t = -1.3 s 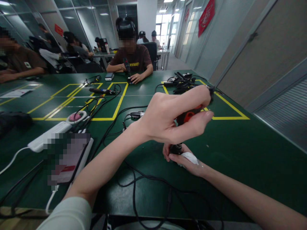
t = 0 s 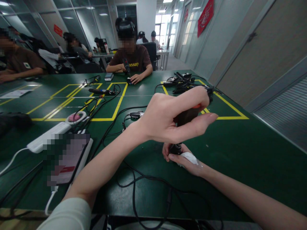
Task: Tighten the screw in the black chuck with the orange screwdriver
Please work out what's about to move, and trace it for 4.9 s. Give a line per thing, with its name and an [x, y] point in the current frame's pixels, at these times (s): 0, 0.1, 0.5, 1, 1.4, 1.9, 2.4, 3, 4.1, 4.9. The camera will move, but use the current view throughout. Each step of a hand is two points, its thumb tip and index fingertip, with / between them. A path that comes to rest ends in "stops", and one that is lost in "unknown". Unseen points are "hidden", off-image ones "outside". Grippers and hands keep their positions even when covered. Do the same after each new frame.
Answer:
left hand: [215, 116]/[198, 118] [206, 116]/[198, 118] [207, 113]/[214, 112] [212, 114]/[200, 120] [207, 116]/[208, 118] [199, 114]/[207, 117] [205, 113]/[201, 119] [212, 113]/[202, 120] [214, 114]/[199, 121] [213, 120]/[201, 121]

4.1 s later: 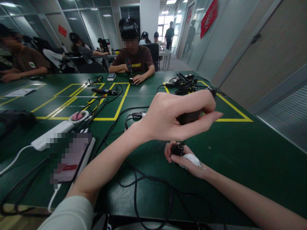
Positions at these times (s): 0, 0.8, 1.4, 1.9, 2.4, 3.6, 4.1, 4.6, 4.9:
left hand: [219, 116]/[203, 122] [218, 121]/[206, 122] [208, 112]/[213, 117] [198, 115]/[220, 117] [198, 114]/[228, 116] [205, 115]/[218, 118] [205, 116]/[214, 119] [208, 114]/[209, 119] [199, 118]/[211, 120]

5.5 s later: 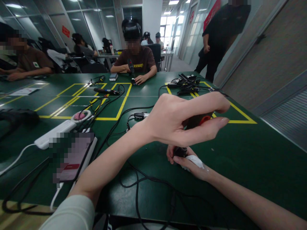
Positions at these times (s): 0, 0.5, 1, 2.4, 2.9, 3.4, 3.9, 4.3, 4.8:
orange and black screwdriver: [194, 121] [193, 119] [192, 120] [191, 120] [191, 120] [191, 121] [194, 120] [198, 123] [201, 122]
left hand: [225, 122]/[220, 119] [203, 115]/[213, 124] [205, 115]/[226, 120] [204, 114]/[216, 118] [202, 115]/[215, 119] [202, 115]/[215, 119] [205, 118]/[227, 118] [231, 124]/[214, 122] [223, 121]/[215, 123]

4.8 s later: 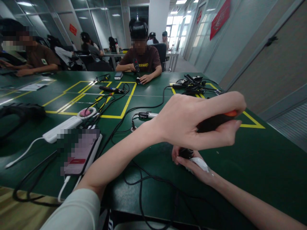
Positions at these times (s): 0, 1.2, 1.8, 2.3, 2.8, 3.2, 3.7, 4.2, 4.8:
left hand: [236, 123]/[226, 125] [246, 126]/[225, 129] [246, 128]/[226, 130] [241, 125]/[224, 130] [245, 122]/[222, 129] [263, 128]/[224, 127] [247, 123]/[230, 128] [237, 123]/[236, 128] [239, 120]/[221, 126]

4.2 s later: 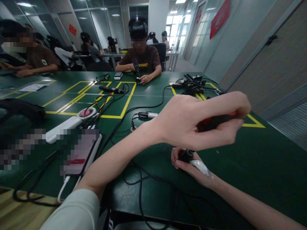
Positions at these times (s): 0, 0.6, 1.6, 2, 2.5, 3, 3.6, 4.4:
orange and black screwdriver: [210, 123] [210, 122] [207, 115] [210, 115] [205, 112] [206, 112] [208, 114] [203, 118]
white tissue: [201, 167] [200, 167] [200, 166] [200, 166] [200, 166] [209, 163] [202, 165] [195, 167]
left hand: [236, 122]/[236, 127] [239, 119]/[220, 125] [271, 125]/[217, 121] [278, 119]/[219, 124] [278, 124]/[214, 120] [265, 116]/[216, 121] [260, 112]/[215, 125] [241, 104]/[216, 125]
right hand: [176, 161]/[176, 163] [175, 161]/[177, 163] [175, 161]/[176, 162] [175, 161]/[176, 161] [176, 162]/[176, 161] [194, 159]/[181, 155] [192, 149]/[181, 150] [188, 144]/[177, 159]

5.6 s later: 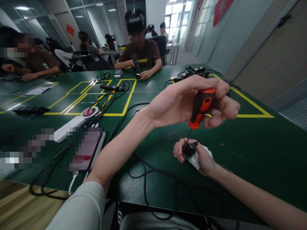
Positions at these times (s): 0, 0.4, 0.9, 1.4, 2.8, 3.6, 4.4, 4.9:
orange and black screwdriver: [200, 110] [198, 108] [201, 113] [202, 116] [195, 116] [193, 111] [195, 115] [205, 112]
left hand: [226, 81]/[212, 99] [225, 79]/[211, 102] [228, 88]/[221, 107] [222, 92]/[219, 109] [227, 102]/[189, 100] [227, 79]/[237, 95] [229, 92]/[215, 103] [230, 82]/[221, 117]

